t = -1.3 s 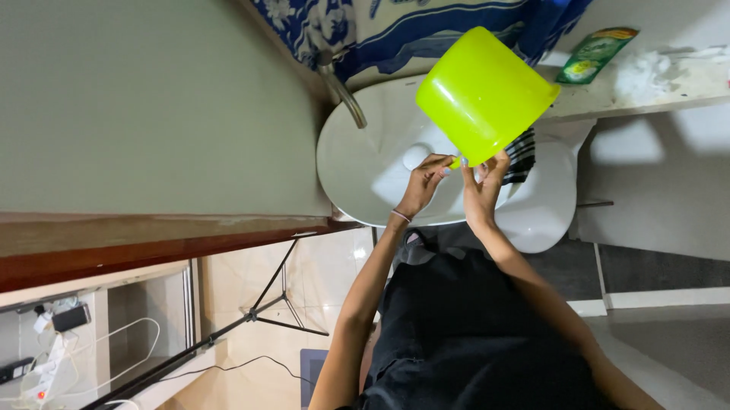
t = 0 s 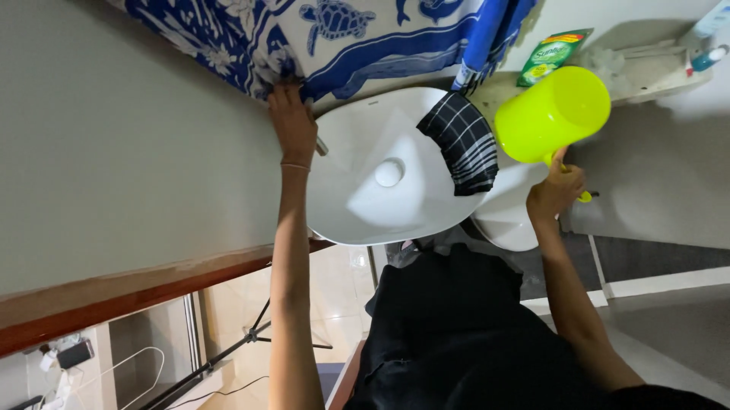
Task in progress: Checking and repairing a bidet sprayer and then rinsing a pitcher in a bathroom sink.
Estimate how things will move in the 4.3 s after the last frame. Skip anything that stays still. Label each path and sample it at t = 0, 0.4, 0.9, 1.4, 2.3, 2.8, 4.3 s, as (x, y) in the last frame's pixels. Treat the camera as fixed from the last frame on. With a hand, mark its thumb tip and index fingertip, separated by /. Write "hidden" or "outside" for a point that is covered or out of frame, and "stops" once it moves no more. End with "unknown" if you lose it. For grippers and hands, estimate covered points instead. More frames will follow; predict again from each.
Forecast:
lime green plastic pitcher: (551, 115) (529, 102) (513, 94) (514, 99) (522, 94) stops
metal faucet handle: (289, 87) (278, 96) (273, 95) (281, 97) stops
blue and white sea-print cloth: (365, 36) (365, 36) (365, 36) (365, 36) (373, 31) (372, 32) (401, 27)
left hand: (307, 104)/(297, 82) (303, 107)/(295, 104) (300, 114)/(294, 104) (432, 105)/(424, 92) (486, 74)/(490, 62) (481, 68)/(470, 59) (437, 143)/(432, 134)
right hand: (547, 170)/(566, 143) (538, 151)/(547, 124) (534, 147)/(538, 110) (529, 145)/(547, 112) (493, 38)/(497, 23) (497, 40)/(511, 25) (559, 76)/(550, 50)

